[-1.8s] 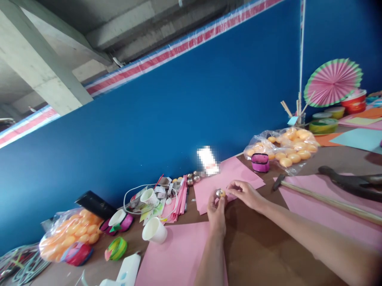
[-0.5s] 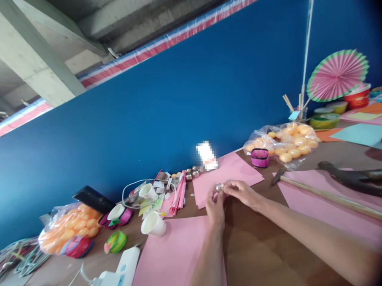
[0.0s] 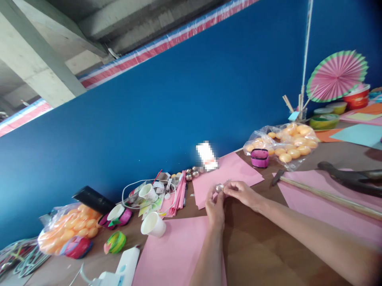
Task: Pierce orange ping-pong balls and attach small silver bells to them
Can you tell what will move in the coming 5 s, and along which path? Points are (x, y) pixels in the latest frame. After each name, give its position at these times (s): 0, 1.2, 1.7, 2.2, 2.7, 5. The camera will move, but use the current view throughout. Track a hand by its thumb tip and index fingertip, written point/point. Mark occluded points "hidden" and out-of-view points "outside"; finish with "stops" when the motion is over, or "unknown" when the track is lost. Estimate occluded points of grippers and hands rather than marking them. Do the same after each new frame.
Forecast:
left hand: (222, 192)/(214, 182) (224, 192)/(216, 183) (221, 190)/(217, 183) (221, 191)/(218, 182) (223, 193)/(218, 182) (212, 190)/(213, 182)
right hand: (224, 190)/(225, 194) (224, 189)/(226, 189) (225, 188)/(221, 185) (225, 190)/(222, 185) (226, 189)/(224, 185) (236, 183)/(233, 178)

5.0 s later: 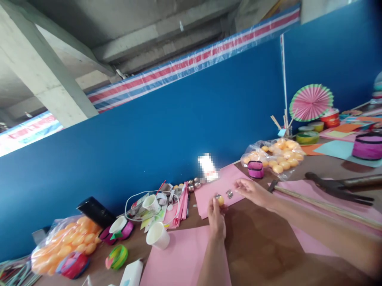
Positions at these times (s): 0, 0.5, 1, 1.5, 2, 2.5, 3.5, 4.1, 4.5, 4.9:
small wooden-handled hammer: (313, 203) (304, 216) (293, 230) (261, 217) (260, 216) (261, 217) stops
left hand: (215, 199)/(215, 192) (222, 201)/(218, 193) (227, 203)/(219, 193) (227, 203)/(226, 196) (226, 203)/(225, 196) (225, 203)/(222, 194) (219, 201)/(219, 195) (218, 200)/(221, 198) (219, 201)/(221, 197) (219, 201)/(216, 192)

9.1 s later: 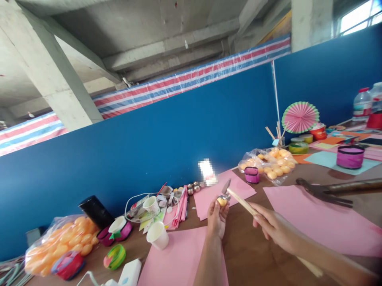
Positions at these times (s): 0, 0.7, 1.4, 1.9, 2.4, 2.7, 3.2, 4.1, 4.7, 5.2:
small wooden-handled hammer: (259, 217) (268, 215) (295, 202) (289, 199) stops
right hand: (255, 214)/(245, 204) (264, 210)/(255, 202) (294, 202)/(286, 198) (284, 199)/(275, 196) (265, 196)/(257, 192) (237, 195)/(233, 193) (230, 192)/(227, 194) (229, 197)/(228, 198) stops

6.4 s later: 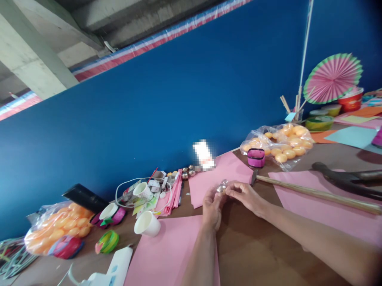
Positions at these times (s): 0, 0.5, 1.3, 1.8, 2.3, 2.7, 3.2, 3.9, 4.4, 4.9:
right hand: (227, 190)/(226, 192) (227, 190)/(227, 194) (227, 191)/(227, 193) (226, 191)/(225, 189) (227, 187)/(225, 186) (226, 191)/(222, 186) (225, 191)/(222, 185) (226, 196)/(221, 186) (225, 196)/(222, 188) (225, 199)/(218, 187)

